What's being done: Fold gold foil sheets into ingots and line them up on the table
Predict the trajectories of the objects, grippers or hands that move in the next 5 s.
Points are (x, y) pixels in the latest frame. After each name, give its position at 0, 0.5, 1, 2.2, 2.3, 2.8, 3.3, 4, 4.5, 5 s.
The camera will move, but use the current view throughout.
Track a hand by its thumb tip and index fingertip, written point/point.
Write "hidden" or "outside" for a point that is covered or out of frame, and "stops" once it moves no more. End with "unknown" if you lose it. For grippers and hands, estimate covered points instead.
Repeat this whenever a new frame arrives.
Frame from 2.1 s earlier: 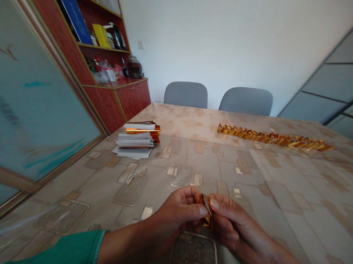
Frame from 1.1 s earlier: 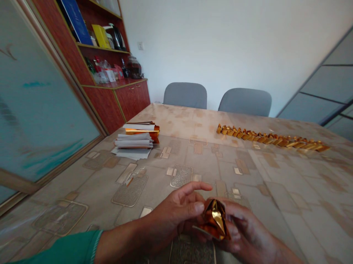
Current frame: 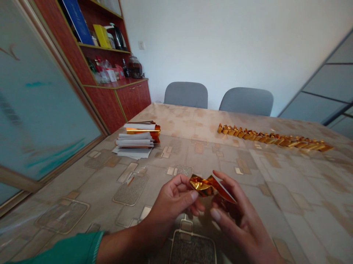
folded gold foil ingot: (206, 186) (209, 193) (210, 195) (206, 195) (206, 196) (208, 197) (205, 194) (206, 197) (207, 210) (206, 199)
left hand: (203, 191)/(196, 191) (209, 202)/(205, 198) (211, 201)/(205, 199) (207, 204)/(212, 196) (206, 203)/(212, 197) (208, 201)/(207, 196) (208, 201)/(201, 196) (206, 197)/(196, 198) (210, 205)/(199, 203) (206, 200)/(195, 199)
right hand: (211, 212)/(212, 177) (211, 197)/(214, 192) (209, 197)/(212, 197) (210, 199)/(217, 210) (210, 200)/(216, 211) (207, 204)/(215, 199) (207, 199)/(208, 212) (203, 201)/(206, 209) (209, 195)/(207, 205) (203, 200)/(209, 213)

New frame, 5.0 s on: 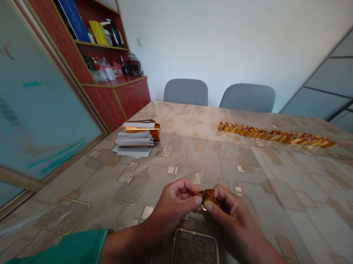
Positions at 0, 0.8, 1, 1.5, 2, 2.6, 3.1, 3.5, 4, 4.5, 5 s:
folded gold foil ingot: (208, 198) (212, 188) (212, 189) (214, 194) (212, 197) (210, 216) (215, 214) (212, 212) (209, 209) stops
left hand: (208, 199)/(197, 198) (206, 189)/(201, 191) (206, 193)/(201, 193) (209, 191)/(203, 196) (206, 190)/(200, 195) (214, 205)/(205, 212) (211, 202)/(206, 210) (207, 198)/(196, 209) (206, 202)/(202, 201) (211, 206)/(203, 202) (212, 204)/(203, 202)
right hand: (204, 199)/(211, 212) (209, 193)/(212, 200) (207, 195)/(209, 200) (203, 199)/(208, 200) (218, 191)/(208, 207) (217, 201)/(210, 214) (218, 198)/(219, 217) (215, 198)/(235, 233) (214, 198)/(230, 221) (212, 199)/(228, 222) (211, 197)/(227, 228)

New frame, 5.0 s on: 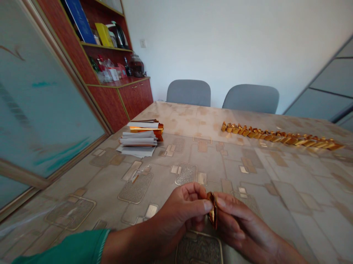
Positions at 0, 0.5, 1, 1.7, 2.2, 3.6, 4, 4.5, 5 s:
folded gold foil ingot: (213, 210) (213, 211) (211, 215) (210, 203) (215, 211) (210, 216) (210, 206) (213, 195) (207, 192)
left hand: (216, 203)/(207, 201) (213, 201)/(207, 201) (220, 212)/(203, 203) (207, 200)/(207, 194) (211, 201)/(208, 199) (210, 204)/(209, 202) (206, 196)/(209, 195) (210, 201)/(217, 196) (208, 195)/(210, 185)
right hand: (215, 197)/(231, 228) (216, 199)/(229, 226) (214, 202)/(226, 227) (217, 196)/(228, 216) (221, 204)/(217, 211) (217, 210)/(222, 224) (220, 203)/(212, 202) (219, 207)/(208, 198) (223, 192)/(214, 203)

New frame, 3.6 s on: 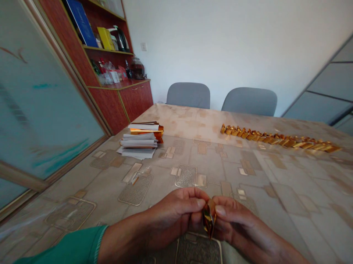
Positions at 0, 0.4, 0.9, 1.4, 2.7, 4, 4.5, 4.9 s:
folded gold foil ingot: (210, 217) (210, 208) (213, 197) (207, 193) (209, 204) (205, 203) stops
left hand: (210, 206)/(209, 204) (206, 197)/(209, 196) (210, 203)/(217, 197) (207, 197)/(209, 187) (204, 192)/(210, 189) (203, 191)/(209, 204) (204, 191)/(205, 201) (205, 192)/(206, 197)
right hand: (217, 211)/(222, 225) (220, 205)/(212, 204) (218, 209)/(208, 199) (222, 194)/(214, 205) (217, 199)/(210, 209) (213, 209)/(209, 197) (214, 216)/(217, 212) (212, 208)/(213, 205)

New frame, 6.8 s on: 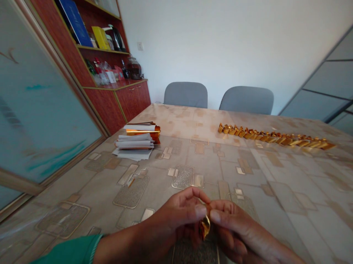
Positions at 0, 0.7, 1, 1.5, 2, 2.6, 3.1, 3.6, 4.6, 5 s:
folded gold foil ingot: (205, 222) (209, 221) (208, 217) (206, 215) (204, 218) (203, 212) (208, 201) (205, 202) (206, 205) (211, 211)
left hand: (207, 207)/(208, 206) (208, 215)/(206, 208) (209, 212)/(207, 203) (210, 212)/(208, 202) (208, 216)/(206, 205) (211, 217)/(205, 204) (215, 236)/(212, 192) (213, 221)/(213, 193) (214, 221)/(215, 193) (203, 200)/(208, 200)
right hand: (210, 211)/(211, 229) (215, 207)/(219, 232) (215, 208)/(223, 231) (214, 203)/(228, 238) (210, 207)/(225, 239) (210, 207)/(218, 234) (220, 198)/(230, 226) (216, 200)/(214, 214) (214, 203)/(208, 211) (221, 205)/(236, 232)

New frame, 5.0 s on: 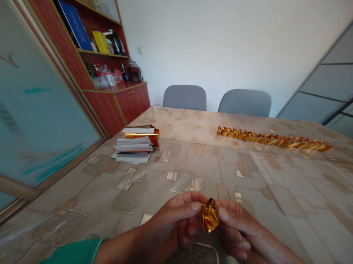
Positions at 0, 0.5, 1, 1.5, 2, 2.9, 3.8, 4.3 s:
folded gold foil ingot: (210, 216) (211, 228) (209, 229) (202, 224) (205, 216) (205, 217) (206, 205) (203, 208)
left hand: (202, 204)/(207, 205) (203, 215)/(204, 231) unknown
right hand: (220, 209)/(236, 237) (220, 217)/(233, 243) (217, 217)/(230, 240) (207, 217)/(215, 237) (211, 211)/(214, 229) (213, 211)/(219, 230) (214, 204)/(215, 218) (211, 210)/(213, 200)

